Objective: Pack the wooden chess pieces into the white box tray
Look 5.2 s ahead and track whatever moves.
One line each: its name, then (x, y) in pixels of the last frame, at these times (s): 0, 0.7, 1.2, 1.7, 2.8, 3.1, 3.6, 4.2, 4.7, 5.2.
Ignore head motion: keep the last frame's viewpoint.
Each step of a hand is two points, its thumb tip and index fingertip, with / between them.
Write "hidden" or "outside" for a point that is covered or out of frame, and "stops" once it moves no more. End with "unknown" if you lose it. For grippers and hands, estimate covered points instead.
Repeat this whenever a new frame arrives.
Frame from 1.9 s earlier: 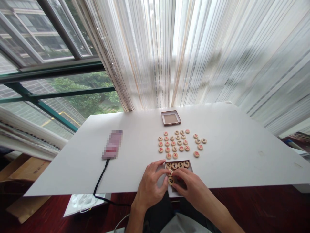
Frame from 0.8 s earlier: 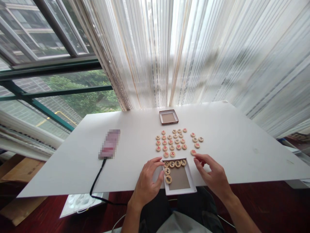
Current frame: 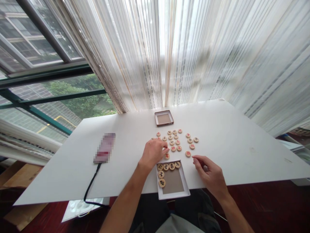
wooden chess piece with black horse character: (168, 149) (166, 149) (165, 149) (174, 158) (172, 161) (174, 161) (184, 159) (184, 159) (185, 157) (189, 156)
left hand: (168, 149)/(168, 149) (169, 148)/(166, 150) (167, 147)/(165, 147) (176, 161)/(176, 157) (171, 165)/(171, 158) (167, 167)/(168, 158) (162, 208)/(158, 171) (167, 202)/(163, 168) (159, 172)/(160, 164) (160, 171)/(163, 165)
right hand: (195, 160)/(193, 159) (195, 160)/(193, 158) (195, 160)/(192, 159) (187, 163)/(185, 159) (173, 165)/(171, 157) (175, 165)/(173, 158) (184, 164)/(183, 157) (185, 163)/(183, 155) (186, 162)/(184, 154) (189, 159)/(188, 151)

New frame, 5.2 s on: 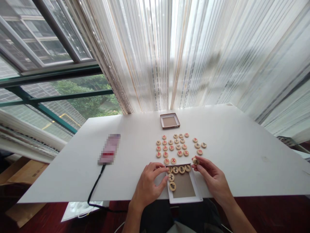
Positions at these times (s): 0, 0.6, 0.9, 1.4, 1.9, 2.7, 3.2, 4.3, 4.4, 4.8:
left hand: (166, 176)/(170, 170) (166, 176)/(170, 170) (166, 176)/(169, 170) (166, 175)/(169, 170) (166, 175)/(169, 169) (166, 175)/(169, 169) (168, 176)/(170, 173) (171, 182)/(174, 178) stops
right hand: (198, 165)/(196, 156) (198, 164)/(196, 159) (205, 160)/(200, 159) (198, 163)/(200, 158) (196, 166)/(195, 158) (195, 168)/(195, 163) (196, 167)/(196, 166) (195, 166)/(195, 163) stops

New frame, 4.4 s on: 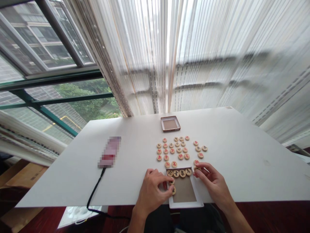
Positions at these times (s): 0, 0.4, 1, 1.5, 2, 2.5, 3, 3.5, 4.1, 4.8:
wooden chess piece with black horse character: (197, 168) (198, 168) (194, 174) (181, 189) (174, 199) (174, 198) (172, 201) stops
left hand: (172, 186)/(175, 182) (171, 185)/(174, 182) (170, 183)/(172, 182) (171, 187)/(175, 183) (170, 185)/(171, 184) (167, 182)/(170, 183) stops
right hand: (196, 170)/(196, 167) (197, 171)/(197, 165) (196, 174)/(194, 170) (181, 191)/(179, 190) (175, 196)/(174, 202) (178, 195)/(177, 199) (174, 194)/(175, 198) (177, 187)/(175, 189) (176, 185)/(174, 189) (202, 172)/(202, 172)

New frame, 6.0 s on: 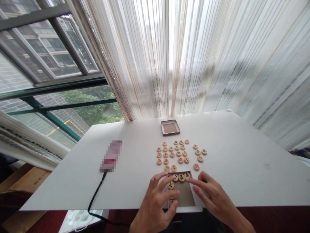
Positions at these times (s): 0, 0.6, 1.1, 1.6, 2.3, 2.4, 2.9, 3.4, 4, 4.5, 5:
left hand: (173, 202)/(180, 194) (175, 205)/(180, 205) (175, 201)/(180, 201) (169, 186)/(172, 184) (168, 182)/(171, 181) (168, 183)/(171, 182) (167, 183)/(171, 183) (167, 183)/(169, 181) stops
right hand: (195, 187)/(187, 178) (189, 185)/(183, 184) (190, 184)/(184, 183) (192, 183)/(186, 184) (185, 186)/(177, 182) (182, 186)/(175, 183) (181, 181)/(174, 179) (194, 178)/(188, 176) (196, 176)/(195, 177) stops

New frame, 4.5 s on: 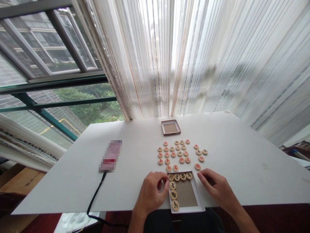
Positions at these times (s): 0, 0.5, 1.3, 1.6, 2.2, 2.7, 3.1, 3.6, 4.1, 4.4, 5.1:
left hand: (167, 182)/(169, 182) (167, 182)/(169, 182) (166, 179)/(168, 181) (162, 172)/(163, 180) (159, 142)/(159, 144) (160, 144)/(161, 145) (163, 145)/(163, 146) stops
right hand: (199, 173)/(199, 179) (199, 174)/(198, 177) (201, 137)/(200, 139) (195, 134)/(194, 136) (192, 140)/(191, 141) (207, 154)/(204, 150) (206, 155)/(203, 151) (197, 151)/(203, 151) (193, 152)/(195, 153) (195, 153)/(194, 153) (193, 153)/(191, 152)

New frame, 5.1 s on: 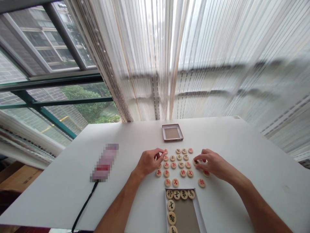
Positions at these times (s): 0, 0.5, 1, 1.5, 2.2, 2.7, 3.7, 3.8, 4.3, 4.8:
wooden chess piece with black chariot character: (197, 162) (188, 159) (180, 162) (181, 161) (180, 160) (180, 161) (185, 161) (186, 159) (202, 192) (199, 190)
left hand: (164, 155)/(165, 154) (174, 161)/(174, 161) (182, 166)/(178, 164) (180, 166)/(181, 158) (181, 166)/(180, 157) (180, 167)/(180, 158) (173, 160)/(173, 156) (172, 158)/(172, 156) (165, 194)/(167, 192) (171, 205)/(173, 210)
right hand: (196, 165)/(194, 163) (188, 164)/(186, 159) (182, 170)/(178, 163) (184, 166)/(181, 158) (184, 166)/(181, 158) (184, 165)/(181, 160) (186, 162)/(183, 159) (187, 162)/(184, 158) (204, 196)/(200, 192) (200, 197)/(197, 184)

